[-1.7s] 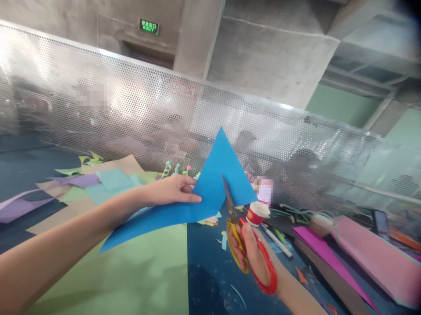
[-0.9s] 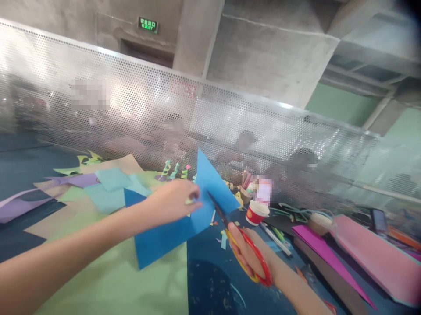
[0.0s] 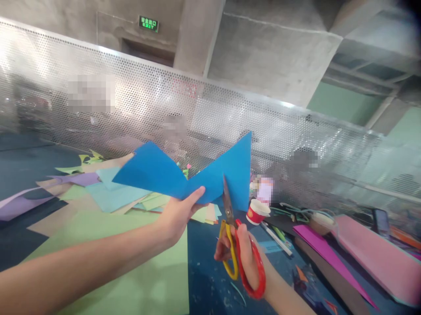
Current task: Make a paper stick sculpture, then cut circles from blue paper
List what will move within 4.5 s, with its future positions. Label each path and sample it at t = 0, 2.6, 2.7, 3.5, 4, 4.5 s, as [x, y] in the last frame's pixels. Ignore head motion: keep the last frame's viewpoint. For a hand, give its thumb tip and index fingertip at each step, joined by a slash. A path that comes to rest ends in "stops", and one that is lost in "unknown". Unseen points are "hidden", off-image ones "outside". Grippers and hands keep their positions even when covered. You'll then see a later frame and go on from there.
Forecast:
scissors with red and yellow handles: [233, 229] hidden [241, 225] [240, 226] [238, 228] [235, 230]
large blue paper sheet: [191, 184] [207, 178] [204, 177] [206, 181] [212, 182] [211, 187]
left hand: [205, 187]/[203, 179] [204, 176]/[203, 174] [199, 170]/[202, 176] [192, 166]/[203, 174] [199, 171]/[205, 175] [211, 193]/[211, 184]

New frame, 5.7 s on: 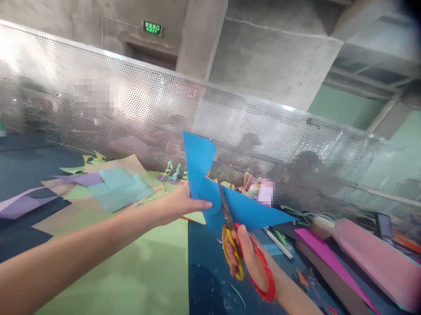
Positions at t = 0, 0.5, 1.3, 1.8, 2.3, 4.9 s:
large blue paper sheet: [214, 194] [214, 195] [216, 191] [213, 186] [212, 185] [210, 207]
left hand: [215, 205]/[218, 189] [214, 204]/[218, 190] [212, 198]/[212, 186] [209, 198]/[210, 186] [210, 198]/[211, 184] [215, 202]/[211, 198]

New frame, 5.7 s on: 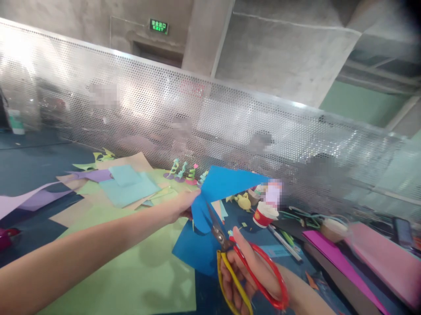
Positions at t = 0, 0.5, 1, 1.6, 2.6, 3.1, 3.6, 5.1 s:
scissors with red and yellow handles: [229, 249] [232, 245] [234, 236] [235, 236] [238, 235] [239, 234] [239, 235] [242, 231]
large blue paper sheet: [219, 214] [207, 219] [216, 197] [226, 188] [232, 184] [239, 182] [243, 182] [275, 198]
right hand: [236, 224]/[228, 281] [237, 221]/[229, 274] [238, 224]/[228, 259] [238, 222]/[227, 258] [247, 218]/[236, 256] [245, 217]/[240, 256] [236, 221]/[242, 255] [259, 213]/[232, 255]

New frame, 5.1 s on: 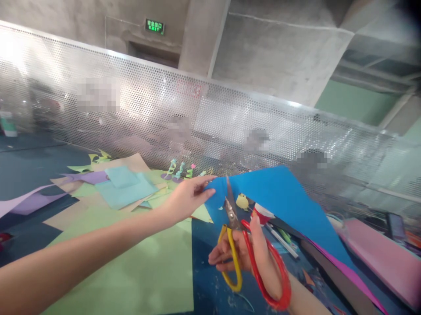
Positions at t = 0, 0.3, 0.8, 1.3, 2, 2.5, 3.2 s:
large blue paper sheet: [270, 197] [269, 202] [285, 212] [291, 230] stops
left hand: [215, 192]/[218, 179] [216, 194]/[217, 184] [216, 198]/[214, 189] [216, 201]/[214, 191] stops
right hand: [254, 211]/[228, 254] [248, 210]/[227, 253] [254, 210]/[238, 256] [246, 220]/[238, 255] [250, 224]/[232, 252] [249, 222]/[234, 255] [250, 222]/[246, 256]

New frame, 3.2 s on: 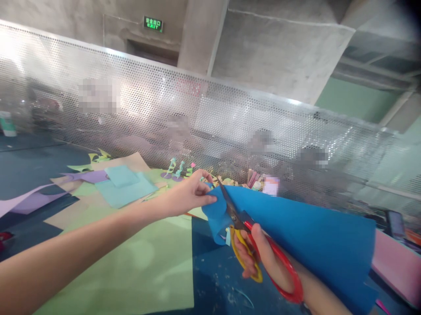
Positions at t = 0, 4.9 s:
large blue paper sheet: [293, 229] [283, 232]
left hand: [217, 199]/[213, 186] [216, 200]/[218, 206]

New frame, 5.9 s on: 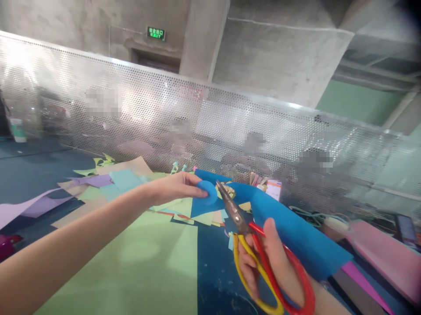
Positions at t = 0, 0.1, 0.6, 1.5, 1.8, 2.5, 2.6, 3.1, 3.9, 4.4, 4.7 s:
scissors with red and yellow handles: [246, 232] [246, 229] [273, 215] [288, 220] [306, 207] [264, 216] [259, 219] [258, 228] [260, 221] [267, 218] [263, 221]
large blue paper sheet: [270, 214] [267, 210] [241, 222] [259, 230] [261, 217] [221, 223] [219, 222] [219, 219] [227, 239] [221, 239] [207, 235]
blue paper circle: [207, 192] [209, 190] [213, 201] [153, 262] [137, 277] stops
left hand: [209, 196]/[211, 199] [212, 192]/[215, 191] [212, 207]/[216, 197] [259, 217]/[258, 197] [261, 207]/[260, 197] [214, 180]/[214, 176] [214, 180]/[214, 174] [219, 178]/[217, 176] [233, 189]/[230, 187] [232, 189]/[231, 188] [229, 185]/[228, 186]
right hand: [271, 217]/[232, 239] [274, 219]/[237, 250] [279, 205]/[261, 231] [275, 229]/[280, 223] [280, 214]/[286, 210] [260, 207]/[260, 228] [250, 211]/[256, 235] [249, 224]/[254, 245] [261, 205]/[258, 235] [271, 201]/[264, 230] [257, 213]/[260, 234]

